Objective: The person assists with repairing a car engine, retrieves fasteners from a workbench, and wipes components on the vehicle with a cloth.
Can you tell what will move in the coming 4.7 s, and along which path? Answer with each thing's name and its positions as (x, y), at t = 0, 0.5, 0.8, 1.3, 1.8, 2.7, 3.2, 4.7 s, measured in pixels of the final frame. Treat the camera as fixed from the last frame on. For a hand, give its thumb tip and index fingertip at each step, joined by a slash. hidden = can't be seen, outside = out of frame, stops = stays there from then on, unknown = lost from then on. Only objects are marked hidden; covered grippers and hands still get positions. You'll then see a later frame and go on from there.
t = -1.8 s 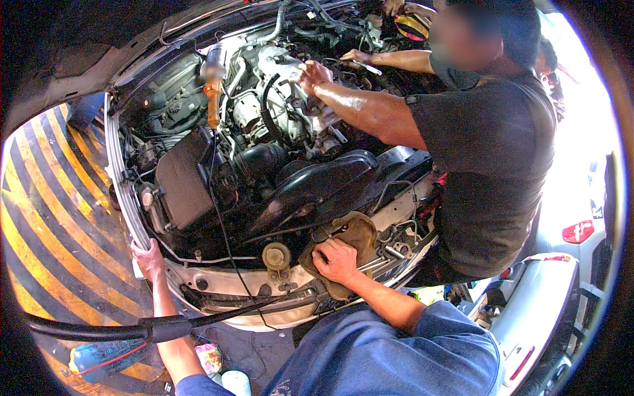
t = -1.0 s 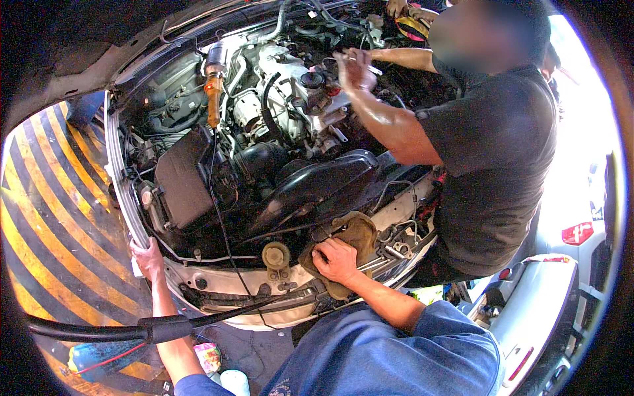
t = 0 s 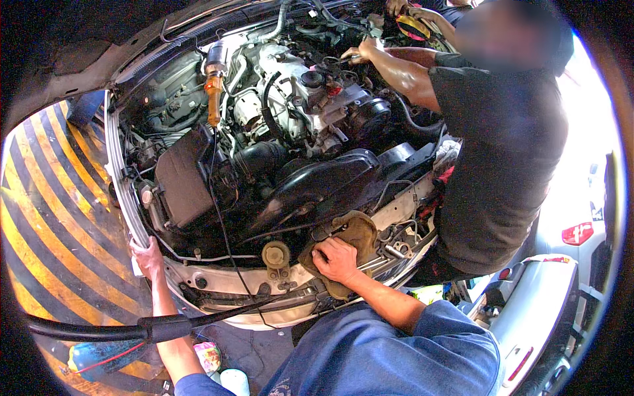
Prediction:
left hand: (151, 236)/(133, 239) (150, 236)/(133, 239) (149, 235)/(134, 237) (149, 233)/(131, 236) (148, 232)/(132, 236) (148, 268)/(132, 251) outside outside
right hand: (315, 252)/(319, 249) (316, 251)/(320, 249) (315, 251)/(320, 249) (311, 260)/(317, 256) (296, 281)/(301, 277) (296, 277)/(298, 268) stops

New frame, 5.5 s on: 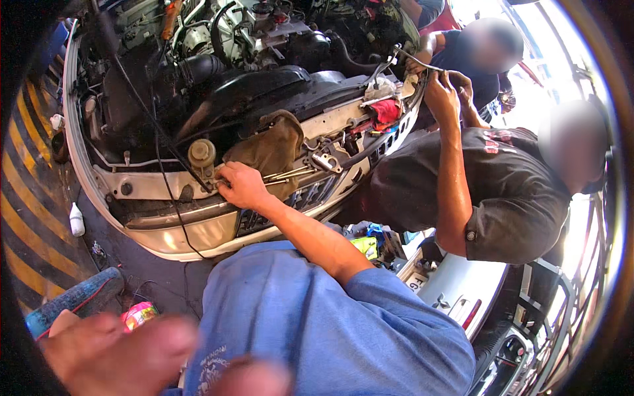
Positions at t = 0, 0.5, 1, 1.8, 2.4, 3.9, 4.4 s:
left hand: (192, 372)/(194, 321) (93, 141)/(92, 123) (133, 75)/(122, 66) stops
right hand: (222, 184)/(223, 177) (225, 185)/(227, 180) (230, 185)/(230, 173) (338, 193)/(342, 197) (348, 184)/(340, 195) (364, 152)/(367, 165) (365, 151)/(368, 166)

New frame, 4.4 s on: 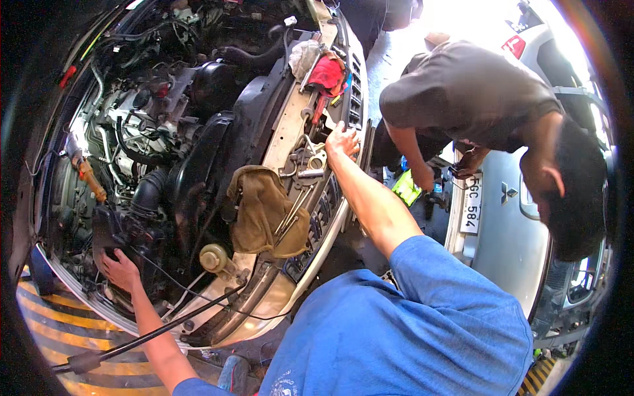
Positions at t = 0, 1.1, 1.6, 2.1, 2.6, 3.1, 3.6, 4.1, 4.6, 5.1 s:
right hand: (341, 122)/(355, 131) (338, 125)/(353, 132) (338, 124)/(351, 132) (340, 124)/(353, 133) (440, 105)/(377, 78) unknown

